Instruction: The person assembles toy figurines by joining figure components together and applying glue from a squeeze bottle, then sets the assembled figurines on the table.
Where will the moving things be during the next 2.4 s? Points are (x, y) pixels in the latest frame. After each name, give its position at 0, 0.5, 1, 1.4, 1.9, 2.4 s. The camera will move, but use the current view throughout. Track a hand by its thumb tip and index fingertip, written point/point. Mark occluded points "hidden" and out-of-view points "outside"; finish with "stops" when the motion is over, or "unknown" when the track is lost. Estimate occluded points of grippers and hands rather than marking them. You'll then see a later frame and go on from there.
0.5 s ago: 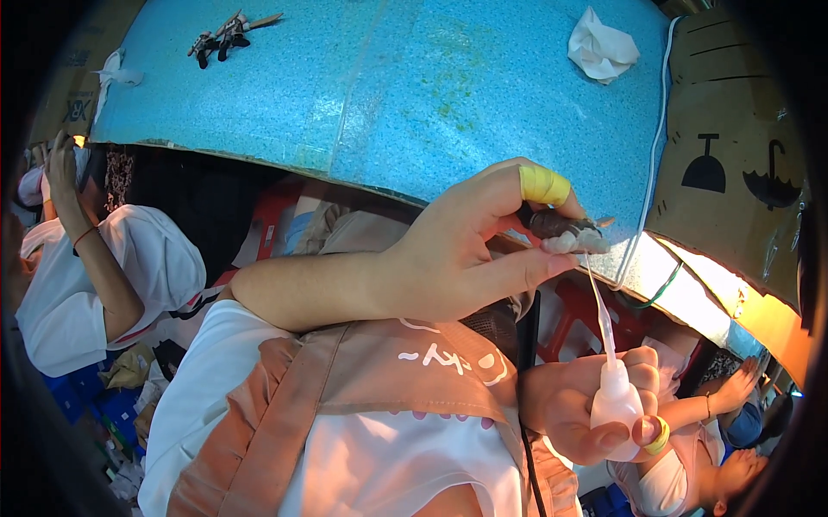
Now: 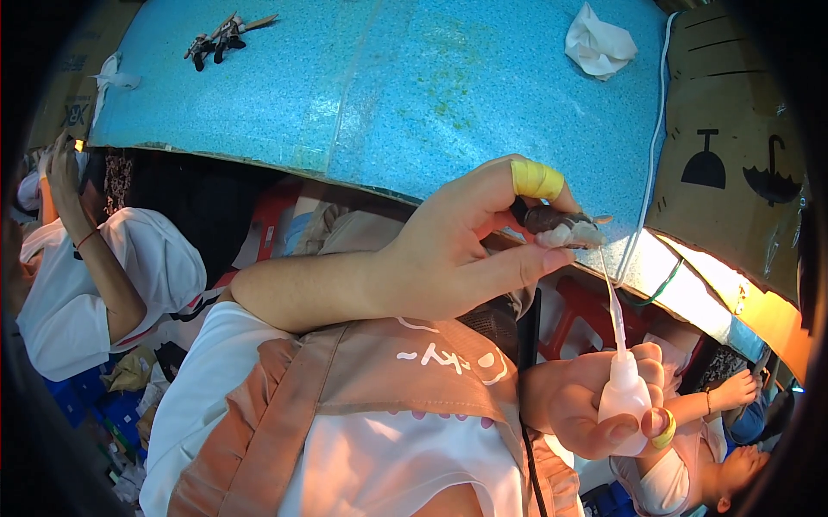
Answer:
toy figurine with brown and white outfit: (563, 227) (562, 223) (526, 193) (499, 158) (509, 201) (579, 278)
white squeeze glue bottle: (624, 402) (618, 393) (640, 229) (606, 160) stops
left hand: (544, 261)/(566, 210) (545, 259)/(563, 206) (517, 230)/(533, 170) (493, 183)/(501, 137) (500, 225)/(515, 171) (548, 294)/(576, 255)
right hand: (628, 425)/(645, 415) (618, 416)/(648, 403) (615, 244)/(636, 216) (588, 176)/(637, 164) (699, 187)/(699, 183) (600, 302)/(639, 294)

